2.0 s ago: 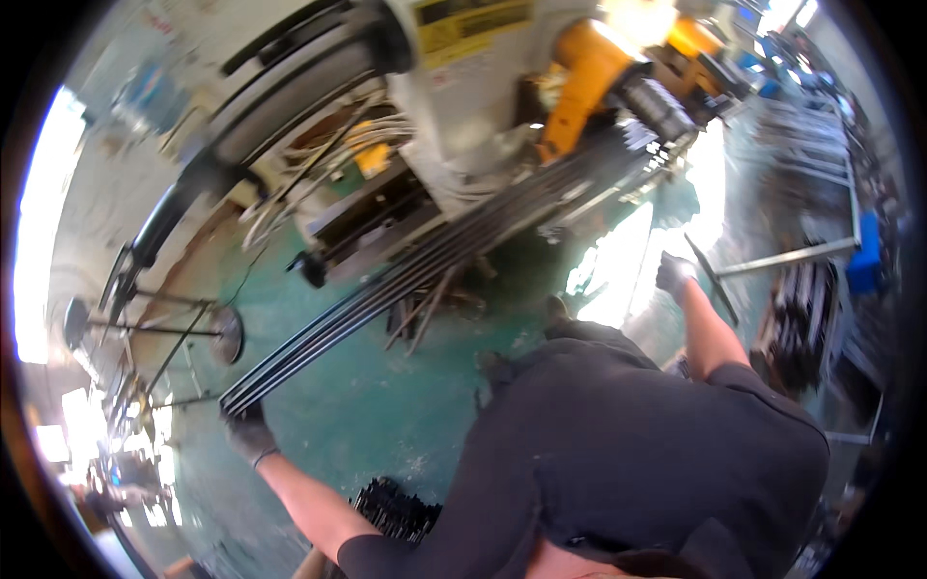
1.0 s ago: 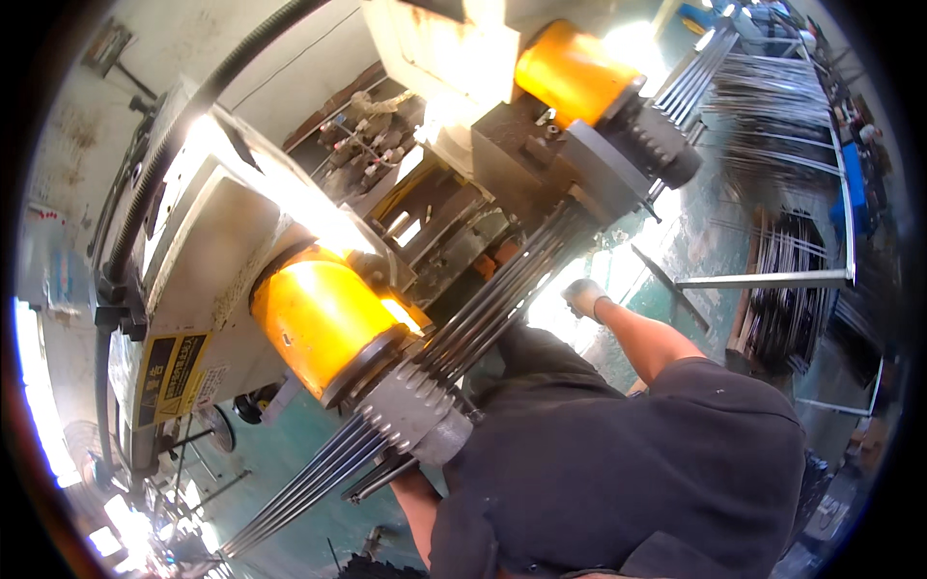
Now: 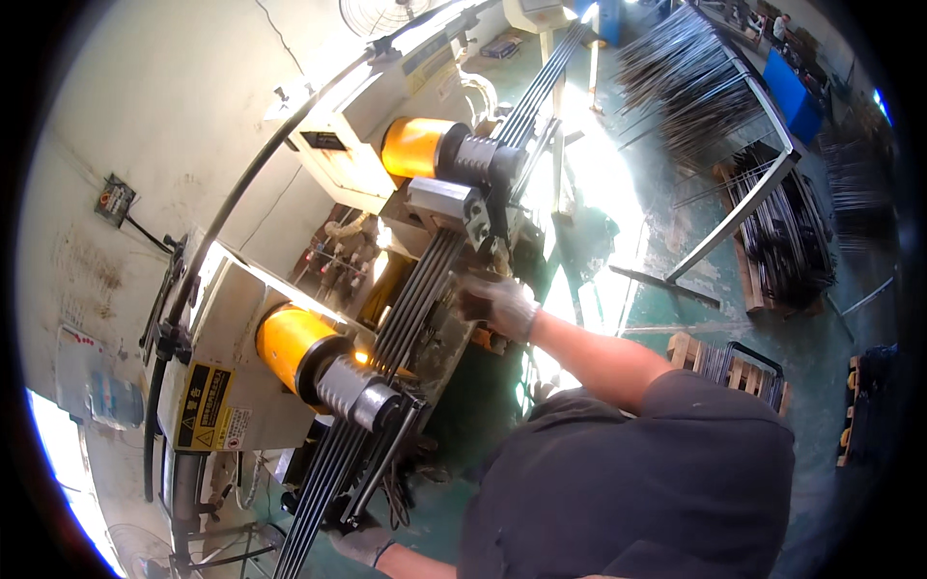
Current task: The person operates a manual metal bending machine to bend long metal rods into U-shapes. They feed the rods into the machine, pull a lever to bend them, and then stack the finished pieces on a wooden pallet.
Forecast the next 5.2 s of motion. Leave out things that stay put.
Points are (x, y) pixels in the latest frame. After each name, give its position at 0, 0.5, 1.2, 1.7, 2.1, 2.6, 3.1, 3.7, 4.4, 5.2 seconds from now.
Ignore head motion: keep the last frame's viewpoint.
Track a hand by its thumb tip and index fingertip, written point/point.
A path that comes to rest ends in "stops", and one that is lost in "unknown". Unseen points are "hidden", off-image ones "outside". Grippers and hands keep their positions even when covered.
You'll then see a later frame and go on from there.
bundle of dark metal rods: (424, 287) (418, 297) (429, 287) (434, 289) (441, 277) (435, 283) (431, 280) (411, 293) (402, 294) (548, 472)
left hand: (323, 525)/(325, 506) (264, 535)/(262, 522) (132, 427)/(118, 410) (146, 353)/(137, 334) (143, 356)/(127, 333) (132, 340)/(112, 323) (70, 334)/(74, 309) (119, 383)/(114, 365) (119, 394)/(114, 383) outside
right hand: (469, 279)/(462, 284) (426, 234)/(420, 239) (419, 236)/(414, 241) (420, 234)/(415, 240) (418, 235)/(415, 242) (422, 233)/(418, 238) (426, 234)/(420, 239) (438, 247)/(432, 250) (438, 246)/(430, 253) (518, 229)/(518, 248)

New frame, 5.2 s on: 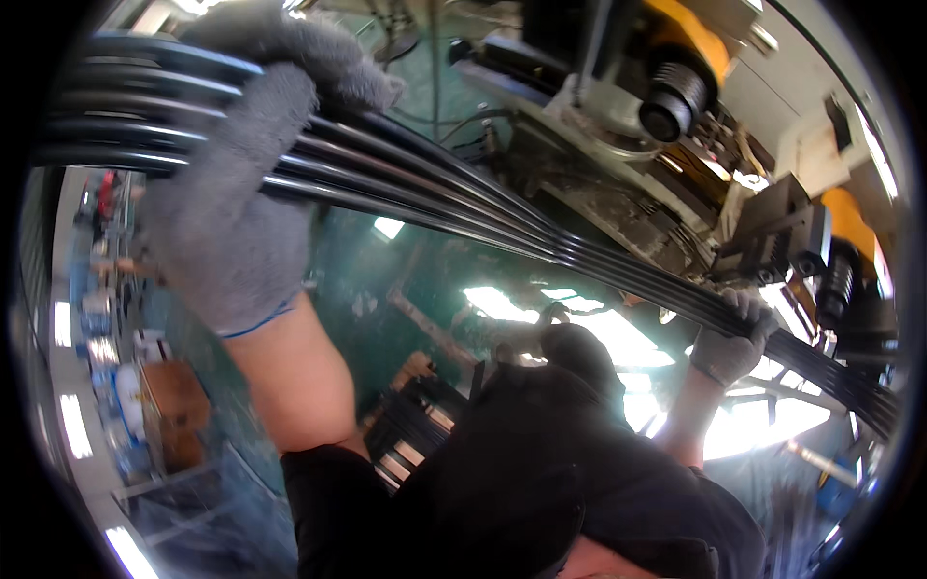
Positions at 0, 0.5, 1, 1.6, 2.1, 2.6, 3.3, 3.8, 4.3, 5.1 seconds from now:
bundle of dark metal rods: (645, 282) (510, 344) (474, 388) (480, 396) (467, 397) (447, 401) hidden hidden hidden hidden
bundle of dark metal rods: hidden hidden hidden hidden hidden hidden hidden (213, 221) (211, 219) (371, 238)
left hand: (286, 78)/(317, 21) (378, 464)/(367, 464) (473, 507)/(469, 513) (494, 488)/(486, 490) (481, 449)/(474, 451) (463, 398)/(457, 395) (307, 303)/(303, 300) (258, 290)/(258, 286) (253, 250)/(256, 247) (225, 196)/(228, 195)
right hand: (777, 319)/(765, 314) (484, 218)/(497, 230) (447, 373)/(456, 368) (464, 390)/(472, 388) (478, 387)/(490, 372) (289, 230)/(279, 205) (270, 245)/(275, 243) (277, 231)/(284, 225) (265, 222)/(290, 217) (528, 280)/(527, 277)

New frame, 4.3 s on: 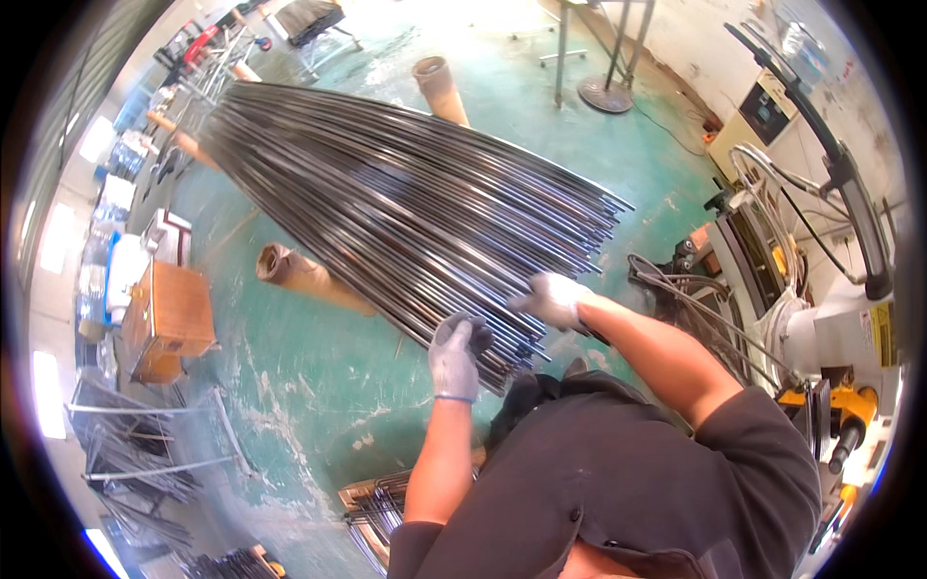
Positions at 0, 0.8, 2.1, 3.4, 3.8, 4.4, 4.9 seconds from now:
bundle of dark metal rods: (398, 224) (670, 434) (805, 457) (803, 462) (808, 456) (800, 427) (789, 381)
left hand: (463, 323)/(465, 316) (488, 243)/(495, 245) (772, 258)/(777, 270) (785, 275)/(785, 282) (795, 302)/(800, 312) (792, 320)/(794, 326) (704, 156)/(714, 164)
right hand: (511, 304)/(542, 314) (712, 482)/(713, 480) (809, 482)/(803, 482) (808, 492)/(804, 489) (811, 470)/(807, 470) (806, 474)/(802, 470) (762, 524)/(760, 511)

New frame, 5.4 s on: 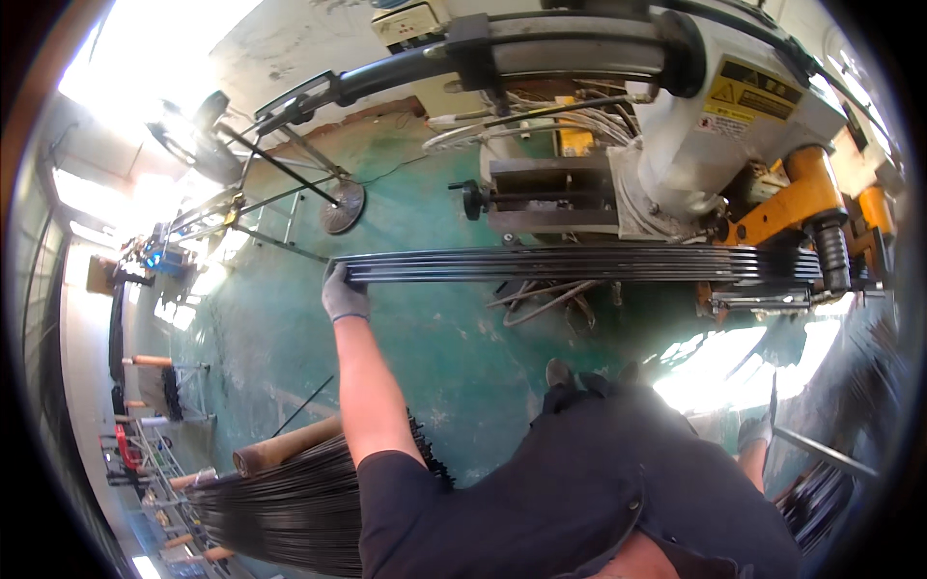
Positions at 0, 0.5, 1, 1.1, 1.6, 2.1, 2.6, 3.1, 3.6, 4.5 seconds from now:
bundle of dark metal rods: (652, 263) (706, 262) (748, 302) (744, 312) (762, 265) (780, 242) (806, 247) (828, 255) (857, 266) (855, 264)
left hand: (338, 264)/(339, 257) (308, 275)/(324, 264) (531, 314)/(546, 309) (594, 318)/(604, 316) (643, 283)/(643, 279) (602, 271)/(619, 259) (595, 241)/(605, 221) (647, 44)/(587, 35) unknown
right hand: (753, 418)/(753, 422) (738, 374)/(734, 375) (750, 352)/(747, 361) (752, 347)/(750, 357) (751, 377)/(746, 386) (804, 312)/(795, 314) (834, 233)/(831, 227) stops

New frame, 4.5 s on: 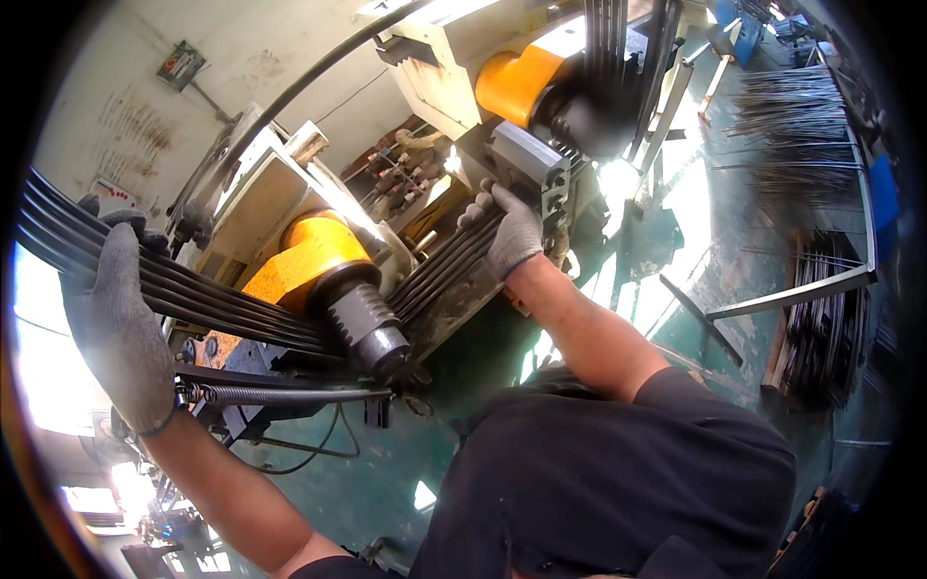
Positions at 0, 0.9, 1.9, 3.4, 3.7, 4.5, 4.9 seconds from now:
bundle of dark metal rods: (452, 261) (452, 261) (455, 259) (534, 494) (549, 492) (602, 455) (605, 464)
left hand: (121, 228)/(102, 203) (99, 213)/(93, 197) (147, 304)/(131, 290) (605, 569)/(600, 578) (670, 512)/(668, 518) (692, 449)/(692, 452) (674, 437)/(672, 438)
right hand: (497, 185)/(487, 186) (496, 185)/(488, 186) (494, 212)/(487, 211) (444, 488)/(457, 484) (516, 520)/(523, 513) (586, 467)/(590, 461) (605, 460)/(592, 452)

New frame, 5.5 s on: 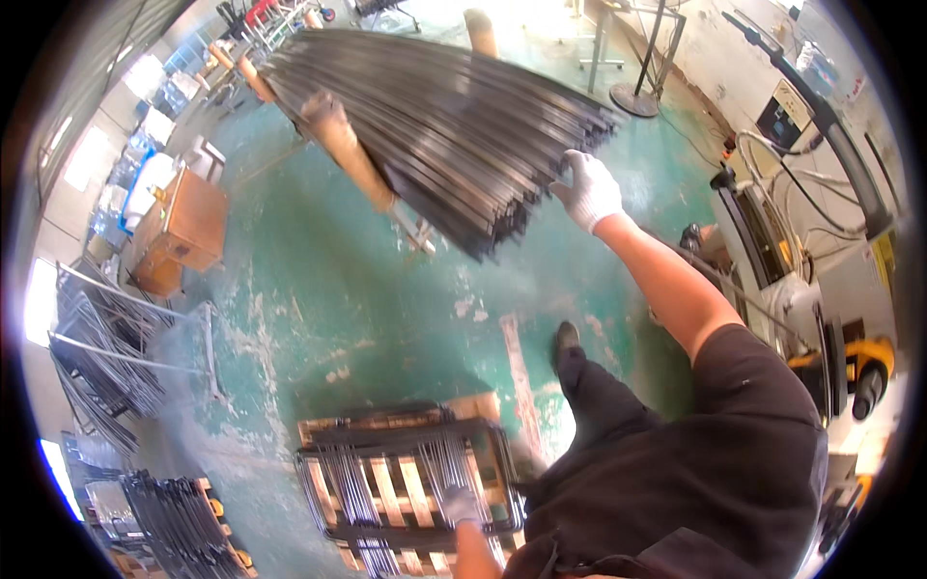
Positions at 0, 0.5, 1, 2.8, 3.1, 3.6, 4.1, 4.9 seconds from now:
bundle of dark metal rods: hidden (421, 113) (435, 104) (698, 353) (763, 366) (815, 410) (820, 439) (814, 439)
left hand: (463, 493)/(463, 491) (448, 346)/(437, 334) (446, 213)/(443, 201) (595, 101)/(594, 96) (729, 138)/(732, 139) (771, 192)/(775, 201) (764, 194)/(768, 205) (773, 209)/(775, 219)
right hand: (551, 191)/(565, 160) (503, 184)/(517, 179) (523, 174)/(541, 175) (709, 482)/(710, 481) (748, 481)/(750, 476) (812, 466)/(809, 461) (818, 482)/(811, 482) (825, 459)/(822, 454)

